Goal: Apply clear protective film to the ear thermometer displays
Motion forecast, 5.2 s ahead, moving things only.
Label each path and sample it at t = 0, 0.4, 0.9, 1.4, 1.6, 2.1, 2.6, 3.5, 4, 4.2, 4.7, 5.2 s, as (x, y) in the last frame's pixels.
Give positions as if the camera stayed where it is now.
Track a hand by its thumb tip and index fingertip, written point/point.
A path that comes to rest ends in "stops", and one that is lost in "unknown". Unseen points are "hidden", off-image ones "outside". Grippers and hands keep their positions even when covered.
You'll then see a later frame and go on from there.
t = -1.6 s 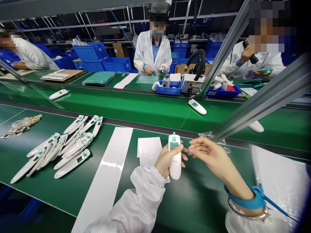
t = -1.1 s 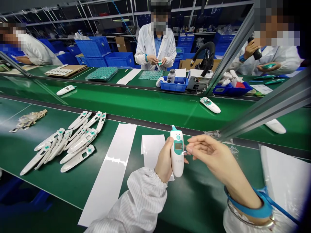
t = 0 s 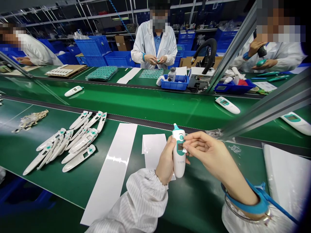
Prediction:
white and teal ear thermometer: (179, 152) (180, 153) (184, 157) (181, 156) (178, 152) (197, 108) (191, 106) (208, 103) (221, 112) stops
white and teal ear thermometer: hidden hidden (140, 100) (140, 100) (140, 100) (140, 100) (140, 100) (145, 113) (148, 120) (140, 165) (143, 167) (138, 167)
small clear protective film: (181, 148) (181, 148) (184, 149) (180, 147) (177, 143) hidden hidden hidden hidden hidden hidden hidden
left hand: (175, 137)/(184, 137) (182, 148)/(185, 137) (185, 160)/(185, 135) (181, 158)/(180, 135) (178, 153)/(178, 136) (151, 110)/(149, 106) (197, 102)/(190, 98) unknown
right hand: (184, 143)/(185, 140) (187, 143)/(186, 139) (183, 146)/(183, 132) (185, 143)/(175, 137) (174, 141)/(171, 136) (194, 102)/(193, 105) (196, 101)/(191, 97) (203, 103)/(207, 102) (185, 134)/(190, 141) (185, 151)/(184, 159) (164, 166)/(162, 165) (155, 166)/(154, 167)

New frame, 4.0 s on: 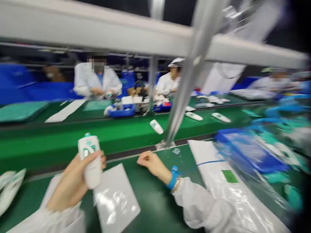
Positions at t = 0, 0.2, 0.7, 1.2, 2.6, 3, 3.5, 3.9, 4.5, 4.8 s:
white and teal ear thermometer: (91, 161) (80, 232) outside outside outside (72, 231) (79, 225) (76, 227) (79, 224) (78, 224)
small glossy white backing sheet: (116, 197) (116, 197) (116, 197) (116, 197) (103, 207) (94, 207) (92, 207) (87, 210) (84, 213) (81, 213)
small clear protective film: hidden hidden hidden hidden (107, 223) (104, 208) (108, 203) (102, 203) stops
left hand: (98, 162)/(95, 160) (98, 208)/(92, 202) (107, 216)/(99, 212) (100, 220)/(90, 212) (97, 216)/(92, 214) (110, 201)/(107, 197) (96, 201)/(106, 193) (105, 215)/(105, 186) stops
right hand: (135, 158)/(142, 162) (138, 176)/(141, 184) (124, 206)/(122, 206) (113, 214)/(112, 217) (112, 221)/(112, 217) (106, 204)/(110, 195) (111, 195)/(115, 188) (103, 198)/(109, 191) (105, 196)/(111, 190) (106, 195)/(110, 190)

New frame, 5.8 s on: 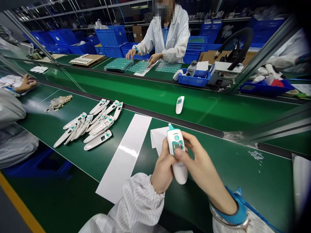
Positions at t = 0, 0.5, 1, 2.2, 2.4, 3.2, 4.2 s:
white and teal ear thermometer: (177, 155) (179, 154) (190, 136) (243, 115) stops
white and teal ear thermometer: (180, 105) (180, 105) (180, 105) (165, 154) (166, 155) (170, 153) (175, 160)
small glossy white backing sheet: (163, 142) (164, 142) (179, 145) stops
left hand: (179, 155)/(177, 136) (180, 160)/(180, 137) (185, 148)/(180, 134) (172, 146)/(169, 139) (173, 151)/(170, 143) (178, 152)/(175, 143) (183, 159)/(180, 149)
right hand: (176, 147)/(178, 133) (183, 141)/(176, 136) (191, 127)/(190, 124) (182, 151)/(178, 151) (183, 153)/(181, 154) (188, 154)/(186, 153) (189, 159)/(186, 164)

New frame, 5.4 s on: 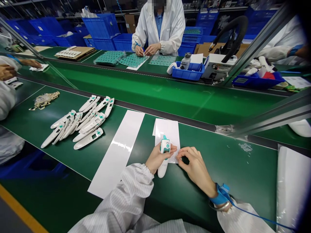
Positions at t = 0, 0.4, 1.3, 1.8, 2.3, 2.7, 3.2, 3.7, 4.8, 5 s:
white and teal ear thermometer: (164, 156) (164, 156) (167, 155) (168, 153) (165, 153) (163, 152) (171, 154) (171, 154) (170, 151) (170, 151)
small clear protective film: hidden hidden hidden hidden (176, 157) (181, 160) (174, 151) (173, 150) (171, 147) (170, 147)
left hand: (173, 155)/(173, 146) (174, 155)/(173, 145) (175, 158)/(177, 149) (175, 158)/(177, 149) (174, 155)/(173, 145) (173, 146)/(169, 138) (168, 135)/(177, 132) (170, 136)/(177, 132) (165, 133)/(172, 128) (165, 133)/(172, 128)
right hand: (179, 157)/(179, 160) (179, 158)/(179, 159) (180, 156)/(178, 159) (179, 157)/(179, 156) (179, 155)/(179, 159) (184, 160)/(185, 160) (178, 149)/(181, 141) (178, 148)/(181, 139) (175, 145)/(180, 138) (175, 145)/(180, 138)

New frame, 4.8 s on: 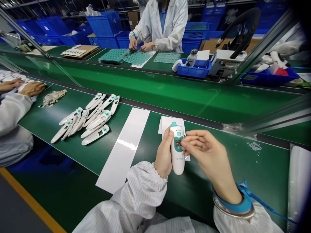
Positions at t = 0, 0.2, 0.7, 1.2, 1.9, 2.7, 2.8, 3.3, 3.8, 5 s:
white and teal ear thermometer: (177, 148) (177, 148) (177, 148) (178, 147) (182, 150) (188, 153) (190, 153) (189, 152) (204, 150) hidden
small clear protective film: (179, 144) (178, 144) (179, 143) (180, 143) (181, 143) (186, 146) (187, 146) (185, 145) hidden hidden
left hand: (172, 130)/(179, 125) (173, 130)/(180, 125) (172, 129)/(174, 121) (177, 136)/(175, 121) (182, 149)/(181, 124) (184, 159)/(184, 121) (185, 160)/(184, 121) (182, 156)/(182, 119) (191, 154)/(187, 120) unknown
right hand: (183, 142)/(188, 135) (183, 141)/(188, 135) (183, 141)/(188, 135) (183, 141)/(188, 135) (190, 135)/(190, 131) (186, 140)/(191, 124) (182, 143)/(185, 124) (183, 143)/(182, 124) (188, 138)/(187, 136) unknown

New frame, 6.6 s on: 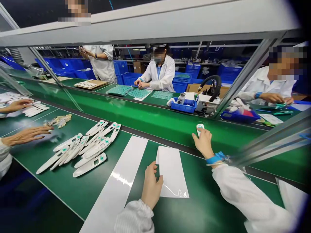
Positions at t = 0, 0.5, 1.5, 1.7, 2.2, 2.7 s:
white and teal ear thermometer: (201, 132) (235, 140) stops
small glossy white backing sheet: (172, 172) (176, 159) (193, 155) (192, 157) (190, 156) (184, 159)
left hand: (161, 174)/(156, 162) (167, 156)/(163, 150) (178, 162)/(167, 142) (177, 162)/(165, 142) (177, 163)/(167, 144) (179, 166)/(179, 162)
right hand: (193, 135)/(196, 130) (185, 162)/(182, 161) (206, 154)/(203, 153) (210, 153)/(204, 154) (211, 154)/(203, 155) (197, 162)/(194, 158)

